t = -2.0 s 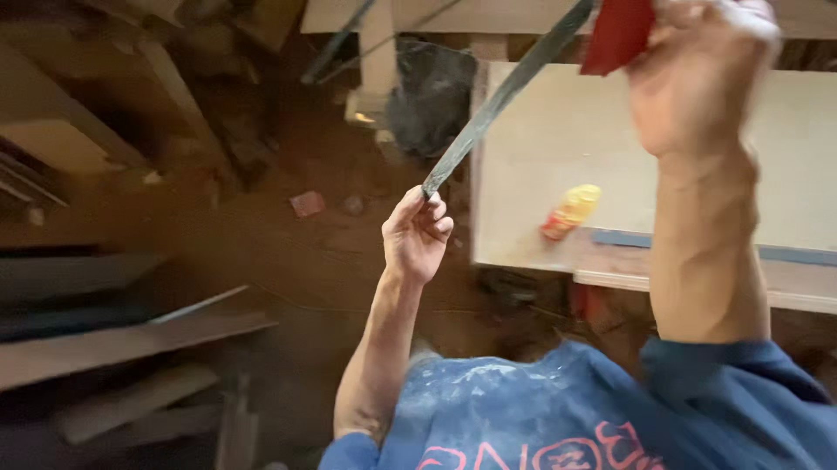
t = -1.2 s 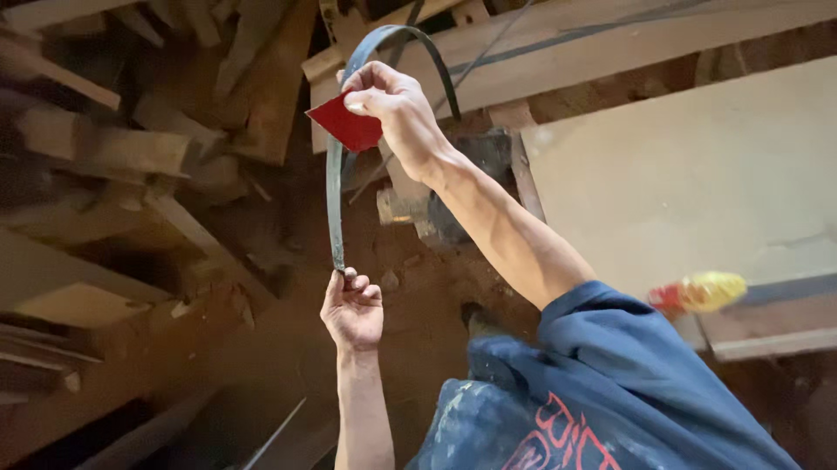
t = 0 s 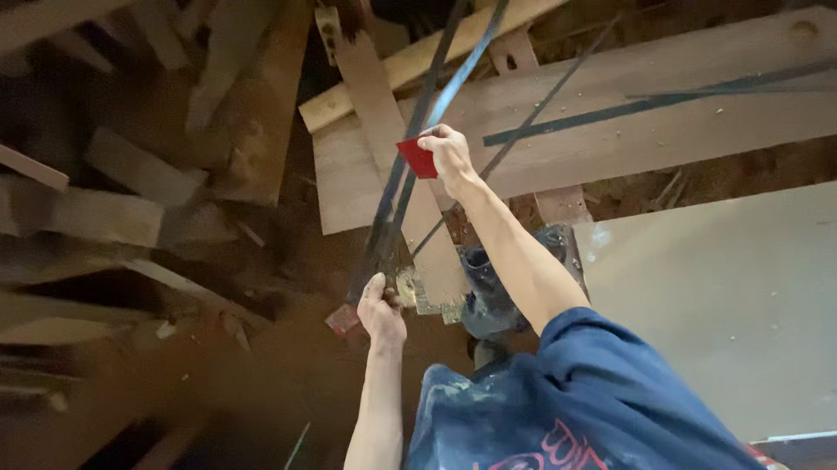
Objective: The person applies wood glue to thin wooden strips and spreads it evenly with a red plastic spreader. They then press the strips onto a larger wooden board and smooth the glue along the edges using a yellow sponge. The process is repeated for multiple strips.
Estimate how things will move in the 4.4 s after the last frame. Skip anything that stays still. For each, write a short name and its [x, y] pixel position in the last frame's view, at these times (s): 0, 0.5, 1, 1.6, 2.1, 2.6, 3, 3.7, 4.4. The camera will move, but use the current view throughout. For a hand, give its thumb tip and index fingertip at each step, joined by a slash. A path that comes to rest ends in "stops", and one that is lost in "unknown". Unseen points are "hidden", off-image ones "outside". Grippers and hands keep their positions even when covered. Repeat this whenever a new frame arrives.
long grey edging strip: [458, 81] [421, 166] [423, 169] [452, 150] [452, 150] [452, 150] hidden hidden hidden
red plastic spreader with glue-yellowed side: [417, 157] [437, 190] [494, 236] [545, 294] [678, 409] outside outside outside outside
yellow glue bottle with red label: outside outside outside outside outside outside [809, 402] [755, 421] [755, 421]
left hand: [377, 276]/[379, 277] [374, 305]/[377, 299] [365, 300]/[372, 302] [375, 270]/[393, 290] [507, 367]/[499, 358] [753, 408]/[712, 346] [674, 359]/[655, 341] [688, 373]/[636, 330] [739, 408]/[735, 402]
right hand: [424, 139]/[421, 136] [444, 175]/[440, 173] [507, 223]/[505, 219] [562, 287]/[558, 282] [700, 420]/[696, 422] outside outside outside outside

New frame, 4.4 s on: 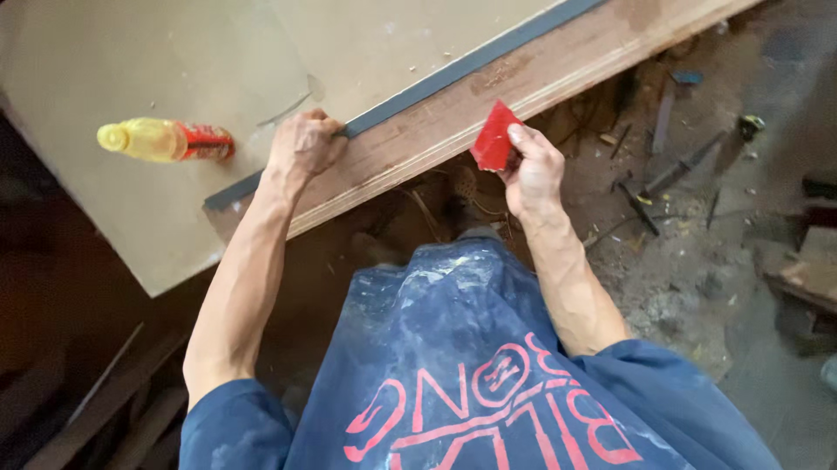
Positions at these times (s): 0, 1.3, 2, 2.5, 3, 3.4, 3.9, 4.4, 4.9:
grey edging strip: [451, 74] [452, 150] [410, 165] [395, 168] [419, 163] [411, 167] [445, 161] stops
red plastic spreader with glue-yellowed side: [494, 138] [486, 146] [491, 150] [463, 150] [442, 159] [454, 157] [475, 156] [486, 154] [507, 151]
yellow glue bottle with red label: [167, 140] [167, 140] [167, 140] [167, 140] [167, 140] [167, 140] [130, 147] [392, 138] [450, 110]
left hand: [339, 138]/[341, 132] [354, 202]/[346, 182] [349, 195]/[347, 187] [347, 206]/[348, 197] [334, 210]/[333, 207] [327, 208]/[312, 203] [221, 111]/[152, 109] [407, 118]/[438, 93] [438, 104]/[476, 75]
right hand: [518, 130]/[511, 126] [499, 127]/[494, 128] [507, 135]/[506, 133] [466, 138]/[469, 130] [451, 146]/[455, 137] [464, 137]/[461, 134] [488, 160]/[491, 140] [497, 148]/[493, 141] [523, 141]/[520, 137]

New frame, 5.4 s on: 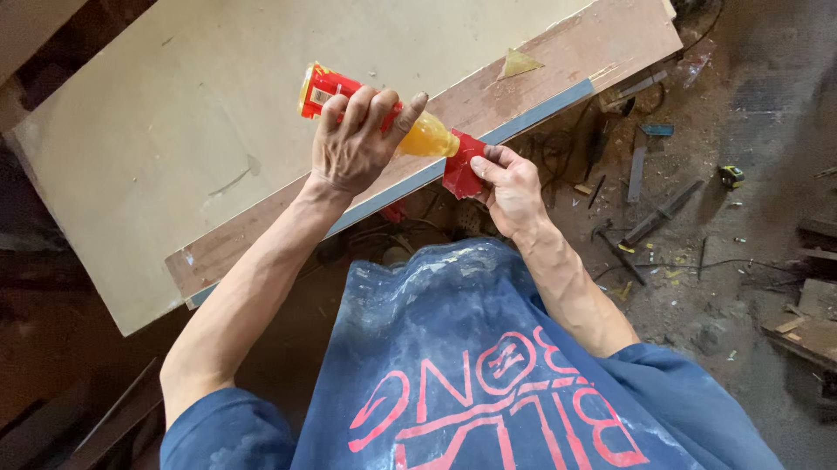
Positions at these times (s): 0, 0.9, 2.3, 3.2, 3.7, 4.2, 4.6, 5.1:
red plastic spreader with glue-yellowed side: [464, 164] [465, 121] hidden [604, 83] [620, 77] [591, 94] [554, 106] [584, 90]
yellow glue bottle with red label: [379, 116] [405, 108] [394, 39] stops
left hand: [389, 124]/[419, 94] [419, 109]/[383, 65] [360, 118]/[335, 107] [487, 166]/[498, 131] [486, 164]/[498, 128] [488, 166]/[504, 129] [487, 166]/[499, 132] [487, 165]/[500, 135]
right hand: [478, 157]/[477, 154] [482, 115]/[480, 110] outside [608, 89]/[600, 87] [621, 81]/[615, 81] [589, 97]/[585, 98] [547, 118]/[548, 113] [582, 107]/[579, 106]

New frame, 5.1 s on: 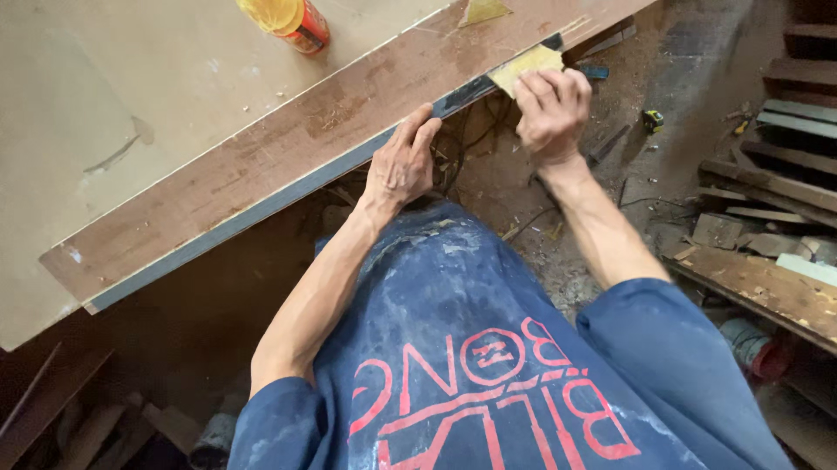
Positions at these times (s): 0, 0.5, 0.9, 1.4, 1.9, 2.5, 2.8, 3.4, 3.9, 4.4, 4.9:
red plastic spreader with glue-yellowed side: [526, 70] [531, 101] [581, 46] [537, 67] [490, 116] [456, 148] [546, 64] [459, 126] [429, 151] [497, 95] [407, 156]
left hand: [424, 153]/[436, 122] [417, 125]/[417, 109] [417, 156]/[418, 144] [407, 164]/[417, 143] [401, 160]/[413, 142] [401, 157]/[404, 151] [381, 175]/[387, 161] [368, 184]/[376, 165] [366, 181]/[370, 170] [357, 197]/[357, 186] [329, 206]/[336, 190]
right hand: [523, 90]/[521, 87] [534, 105]/[531, 103] [592, 53]/[587, 45] [548, 75]/[541, 73] [495, 126]/[485, 123] [460, 154]/[449, 150] [553, 72]/[549, 66] [458, 141]/[452, 136] [429, 166]/[418, 166] [507, 102]/[503, 92] [417, 158]/[411, 152]

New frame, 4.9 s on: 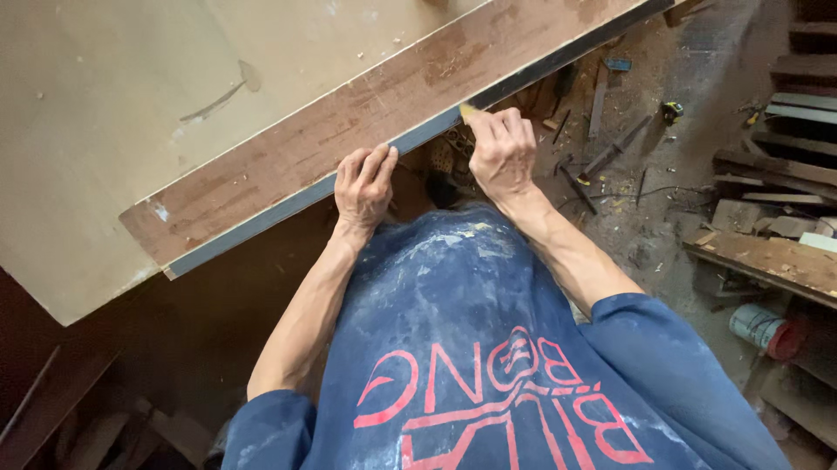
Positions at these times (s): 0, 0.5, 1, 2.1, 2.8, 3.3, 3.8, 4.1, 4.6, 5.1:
red plastic spreader with glue-yellowed side: [469, 114] [445, 124] [447, 139] [452, 119] [459, 129] [404, 114] [380, 133] [359, 138] [430, 94] [337, 133]
left hand: [382, 165]/[392, 147] [381, 163]/[389, 149] [378, 157]/[381, 151] [380, 164]/[389, 150] [331, 176]/[337, 167] [333, 165]/[334, 158] [303, 157]/[300, 152] [301, 155]/[294, 149] [286, 184]/[269, 172] [251, 201]/[253, 182]
right hand: [481, 116]/[474, 111] [452, 146]/[438, 145] [456, 148]/[444, 147] [453, 146]/[441, 142] [464, 143]/[450, 139] [419, 125]/[408, 112] [377, 146]/[368, 144] [360, 160]/[350, 157] [436, 99]/[432, 94] [348, 142]/[334, 134]

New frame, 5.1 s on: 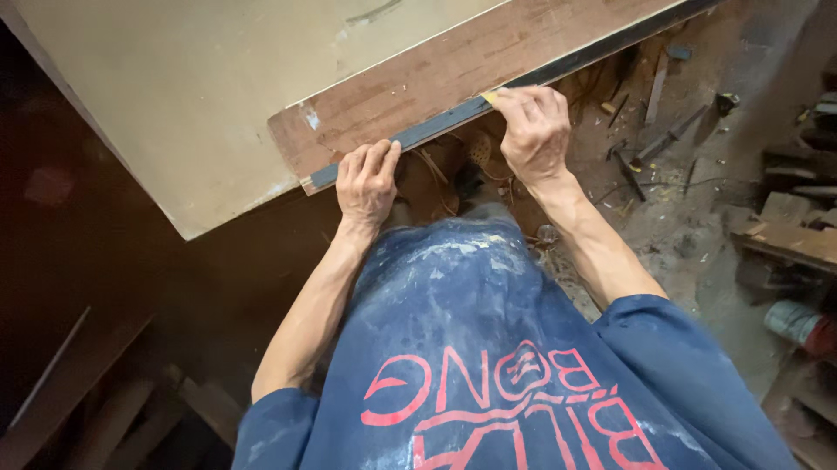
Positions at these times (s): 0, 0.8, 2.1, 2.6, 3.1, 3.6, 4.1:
red plastic spreader with glue-yellowed side: [493, 98] [472, 133] [434, 144] [426, 128] [394, 153] [359, 166] [383, 154]
left hand: [386, 163]/[394, 143] [397, 156]/[409, 139] [383, 158]/[383, 137] [318, 205]/[307, 184] [303, 192]/[302, 182] stops
right hand: [502, 107]/[490, 99] [468, 142]/[458, 146] [437, 153]/[424, 149] [431, 135]/[424, 133] [392, 168]/[380, 169] [361, 180]/[350, 182] [382, 170]/[373, 173]

